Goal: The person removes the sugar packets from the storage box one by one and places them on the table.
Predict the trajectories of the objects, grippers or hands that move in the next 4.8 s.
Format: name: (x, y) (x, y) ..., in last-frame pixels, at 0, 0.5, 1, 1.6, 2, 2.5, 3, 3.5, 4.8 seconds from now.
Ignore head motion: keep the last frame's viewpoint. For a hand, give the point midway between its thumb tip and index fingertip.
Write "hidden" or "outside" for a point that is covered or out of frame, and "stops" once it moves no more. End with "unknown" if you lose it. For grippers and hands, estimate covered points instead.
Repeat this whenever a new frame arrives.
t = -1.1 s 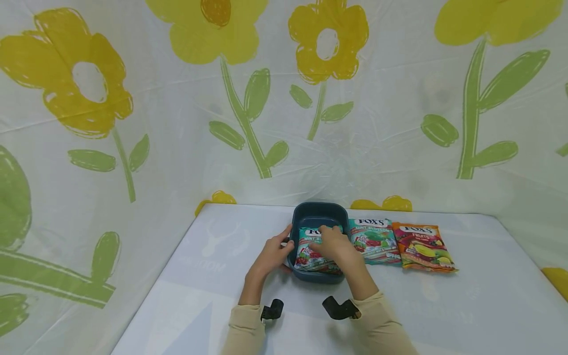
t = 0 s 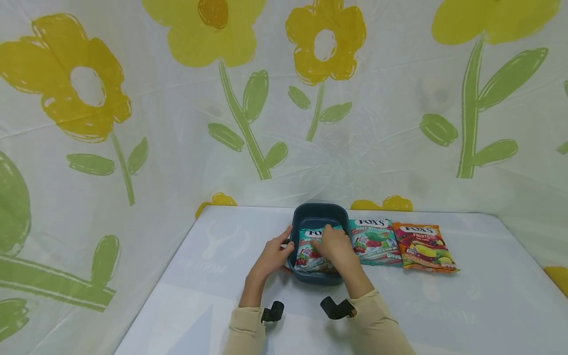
teal Fox's candy packet: (315, 250) (315, 248) (314, 248) (314, 246) (312, 244) (314, 243) (316, 240) (325, 241) (363, 245)
right hand: (320, 238) (316, 231) (310, 234) (313, 229) (311, 227) (315, 229) (321, 227) (330, 229) (374, 232)

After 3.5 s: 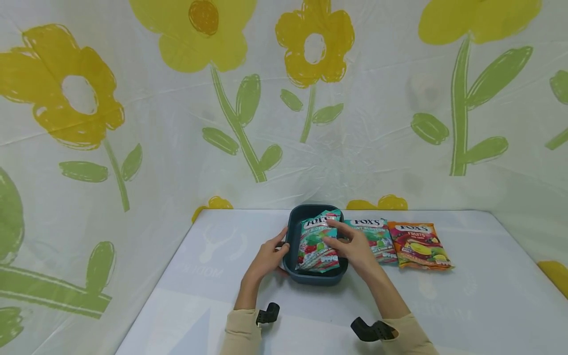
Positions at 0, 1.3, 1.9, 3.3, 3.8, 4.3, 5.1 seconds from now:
teal Fox's candy packet: (319, 242) (358, 245) (375, 251) (376, 292) (377, 294) stops
right hand: (325, 230) (368, 231) (387, 238) (386, 274) (387, 278) (389, 282) (391, 289)

